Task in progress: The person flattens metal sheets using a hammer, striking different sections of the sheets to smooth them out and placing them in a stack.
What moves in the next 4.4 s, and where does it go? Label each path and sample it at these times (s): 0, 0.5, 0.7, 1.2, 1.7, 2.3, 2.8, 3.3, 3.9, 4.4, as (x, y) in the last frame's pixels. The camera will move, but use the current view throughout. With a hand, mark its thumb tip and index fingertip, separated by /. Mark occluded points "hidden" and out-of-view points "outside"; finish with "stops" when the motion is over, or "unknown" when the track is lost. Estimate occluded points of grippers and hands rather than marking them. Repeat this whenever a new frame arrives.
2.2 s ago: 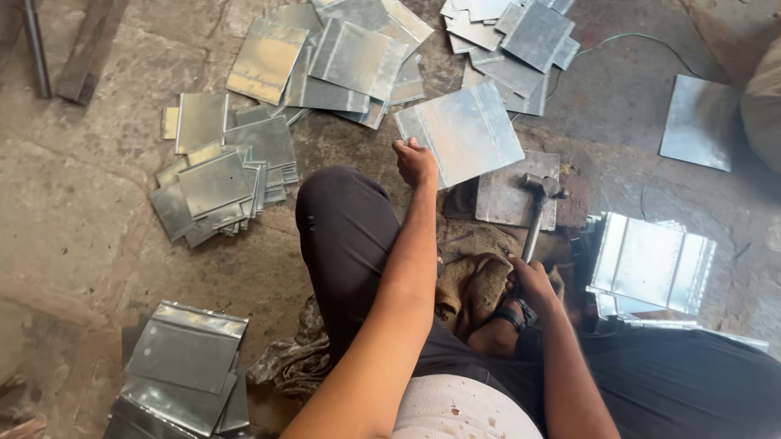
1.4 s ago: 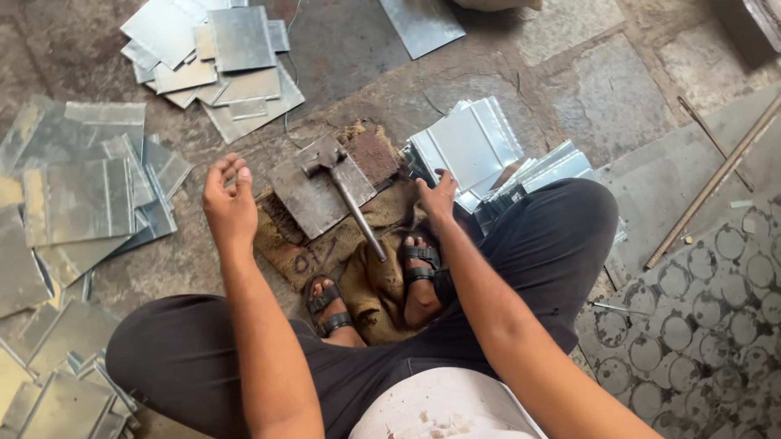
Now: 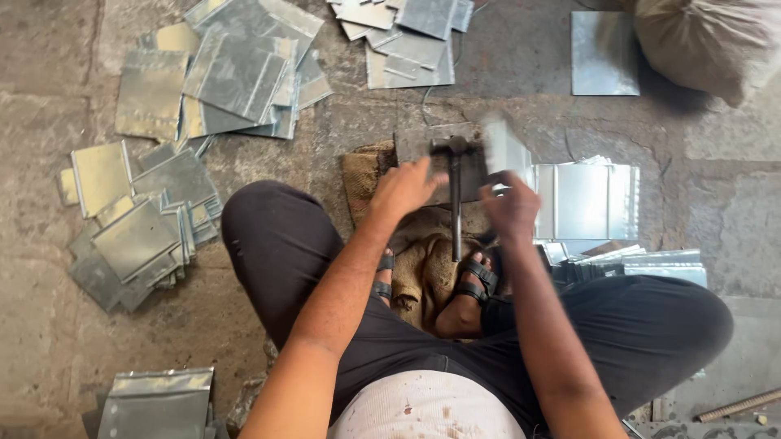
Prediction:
hammer: (455, 185) (455, 185) (455, 185) (455, 185) (455, 185) (498, 133) (462, 191) (533, 180) (562, 176) (528, 152)
ridged metal sheet with small hole: (506, 152) (443, 185) (419, 184) (398, 163) (388, 164) (370, 160) (381, 152) (391, 140) stops
left hand: (441, 181)/(424, 165) (403, 165)/(391, 154) (372, 163)/(359, 155) (378, 169)/(331, 157) (360, 155)/(332, 156) (353, 154)/(320, 160) (366, 148)/(327, 144) (375, 150)/(343, 145) stops
right hand: (488, 188)/(494, 183) (413, 219)/(423, 211) (462, 196)/(478, 195) (469, 189)/(455, 202) (452, 205)/(423, 220) (488, 192)/(485, 199) (471, 216)/(469, 232) (503, 222)/(493, 230) (526, 213)/(509, 217) (508, 202)/(499, 213)

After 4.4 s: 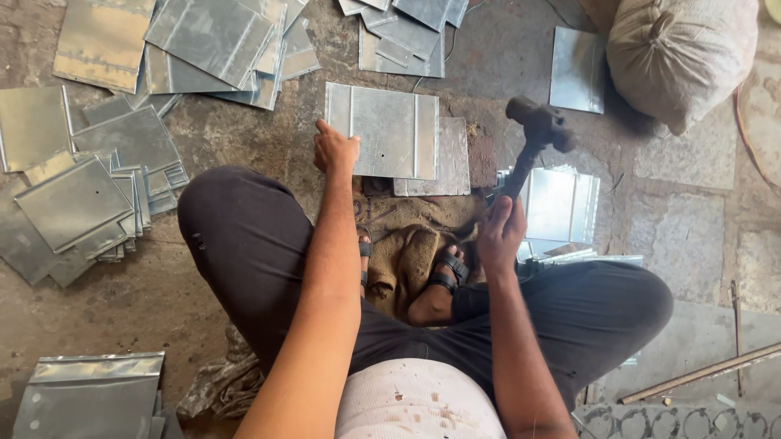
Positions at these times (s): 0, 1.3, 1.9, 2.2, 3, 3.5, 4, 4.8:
hammer: (527, 156) (496, 157) (483, 136) (469, 153) (474, 155) (466, 180) (469, 167) (611, 132)
ridged metal sheet with small hole: (382, 132) (388, 139) (391, 156) (391, 156) (394, 141) (395, 130) (399, 128) (402, 125)
left hand: (356, 138)/(322, 126) (359, 146)/(327, 126) (360, 153)/(328, 127) (357, 152)/(332, 126) (364, 146)/(331, 131) (371, 140)/(341, 133) (376, 135)/(348, 127) (377, 138)/(350, 131)
right hand: (499, 202)/(486, 212) (481, 190)/(473, 197) (486, 167)/(478, 186) (480, 171)/(474, 187) (474, 192)/(471, 210) (471, 208)/(469, 220) (475, 211)/(463, 230) (576, 212)/(553, 219)

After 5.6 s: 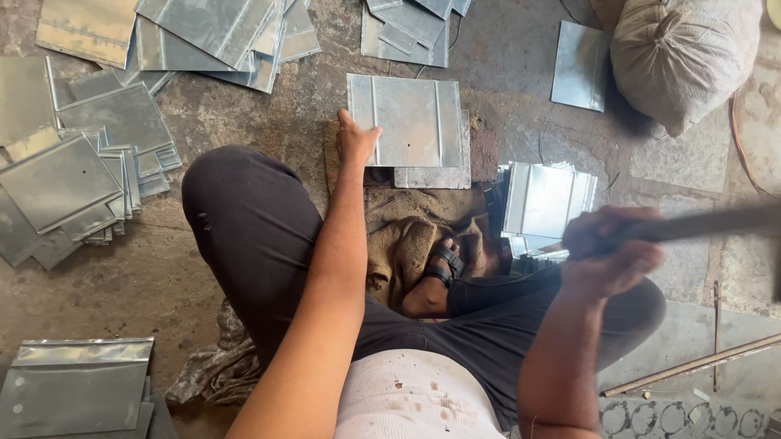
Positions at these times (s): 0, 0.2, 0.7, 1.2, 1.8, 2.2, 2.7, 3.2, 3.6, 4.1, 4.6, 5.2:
hammer: (720, 222) (674, 291) (728, 213) (489, 150) (462, 170) (712, 251) (597, 117) (463, 156) (717, 265) (584, 126) (456, 159) (483, 164)
ridged metal sheet with small hole: (404, 121) (403, 122) (409, 126) (406, 130) (407, 128) (409, 137) (412, 141) (403, 138) (409, 144) stops
left hand: (378, 129)/(348, 115) (378, 129)/(348, 116) (386, 132)/(348, 117) (380, 131)/(350, 117) (384, 131)/(353, 116) (382, 139)/(353, 122) (384, 141)/(352, 119) (380, 143)/(346, 121) (381, 148)/(352, 132) stops
right hand: (621, 240)/(597, 222) (574, 252)/(543, 220) (665, 246)/(623, 223) (492, 205)/(480, 223) (472, 209)/(464, 225) (636, 242)/(605, 213) (565, 203)/(542, 203) (472, 206)/(462, 223) (648, 255)/(612, 215) (560, 204)/(538, 206) (475, 202)/(464, 220) (487, 203)/(482, 207)

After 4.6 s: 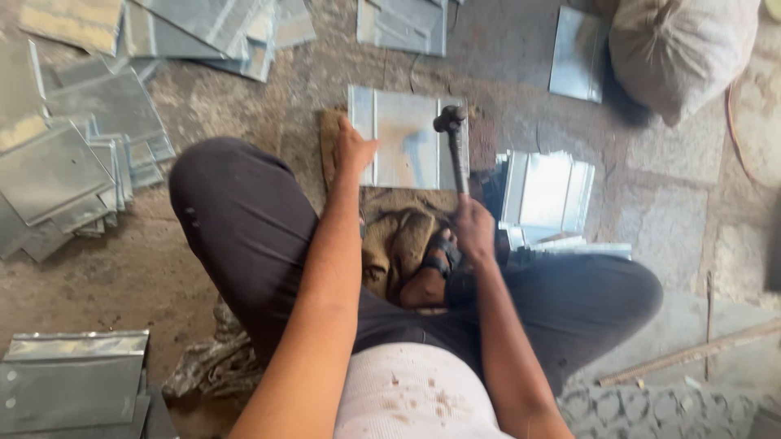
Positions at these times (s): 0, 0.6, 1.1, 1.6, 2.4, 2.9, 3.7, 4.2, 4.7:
hammer: (455, 149) (482, 154) (729, 234) (600, 129) (670, 124) (494, 108) (455, 170) (495, 173) (572, 206)
ridged metal sheet with small hole: (405, 138) (409, 137) (406, 141) (408, 142) (406, 140) (411, 142) (404, 116) stops
left hand: (380, 142)/(348, 120) (379, 143)/(345, 119) (375, 144)/(344, 123) (378, 144)/(349, 125) (373, 145)/(343, 117) (376, 142)/(346, 118) (375, 117)/(348, 100) (376, 120)/(351, 104) (372, 119)/(344, 103)
right hand: (473, 193)/(462, 211) (486, 194)/(480, 198) (682, 233)/(664, 186) (576, 176)/(556, 177) (609, 175)/(577, 160) (490, 167)/(478, 184) (469, 206)/(462, 214) (484, 208)/(471, 218) (524, 226)/(500, 218)

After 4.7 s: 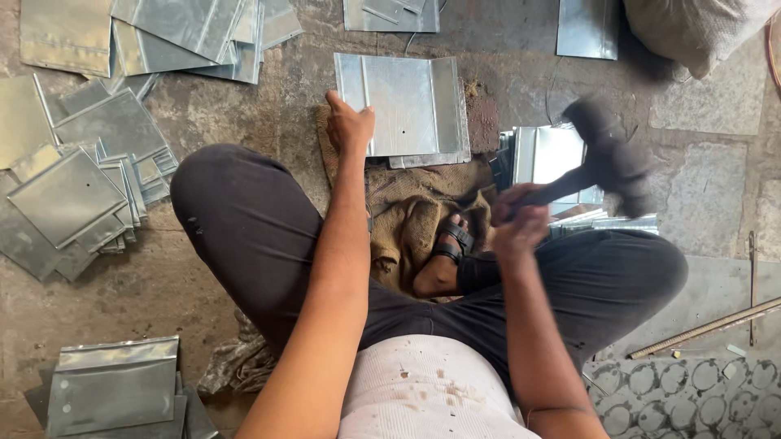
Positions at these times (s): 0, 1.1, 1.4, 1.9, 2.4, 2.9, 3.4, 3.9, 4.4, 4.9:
hammer: (580, 178) (489, 116) (496, 86) (480, 73) (465, 71) (447, 118) (471, 83) (484, 81) (467, 107) (479, 127)
ridged metal sheet with small hole: (398, 105) (397, 104) (386, 103) (391, 96) (391, 93) (398, 94) (412, 58) (414, 53) (407, 77) (412, 98)
left hand: (367, 107)/(338, 94) (365, 109)/(323, 88) (359, 107)/(323, 86) (363, 99)/(330, 78) (366, 98)/(329, 75) (373, 97)/(336, 82) (397, 58)/(349, 44) (410, 63)/(358, 37) (386, 74)/(332, 40) (387, 115)/(345, 75)
right hand: (529, 204)/(504, 197) (468, 154)/(464, 161) (491, 139)/(476, 155) (485, 126)/(470, 128) (469, 124)/(461, 129) (456, 153)/(450, 164) (509, 112)/(491, 132) (502, 79)/(482, 103) (466, 128)/(451, 148) (473, 162)/(476, 156)

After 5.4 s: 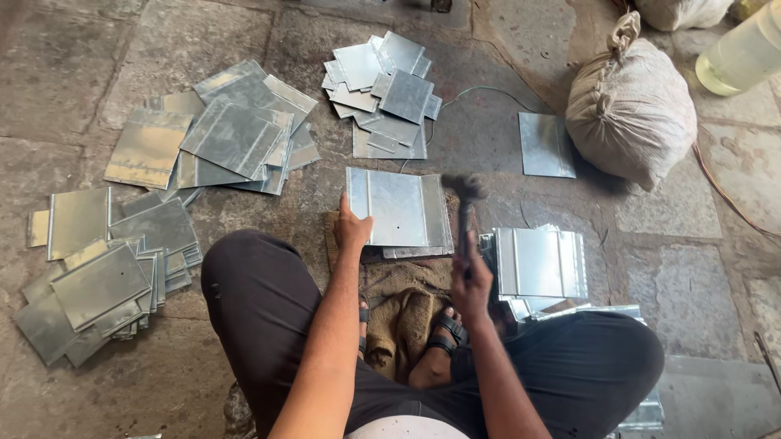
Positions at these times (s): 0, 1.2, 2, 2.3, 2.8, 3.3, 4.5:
hammer: (464, 215) (460, 227) (463, 253) (463, 244) (478, 216) (458, 208) (507, 187)
ridged metal sheet with small hole: (395, 209) (388, 189) (408, 216) (388, 202) (369, 192) (375, 193) (387, 189)
left hand: (370, 220)/(340, 193) (366, 206)/(343, 196) (389, 210)/(359, 203) (368, 206)/(350, 206) (350, 205)/(331, 206) (355, 201)/(338, 200) (366, 198)/(352, 198)
right hand: (456, 258)/(470, 232) (462, 267)/(478, 245) (451, 268)/(450, 271) (449, 266)/(452, 275) (468, 253)/(465, 258) (461, 244)/(460, 250) (494, 248)/(485, 256)

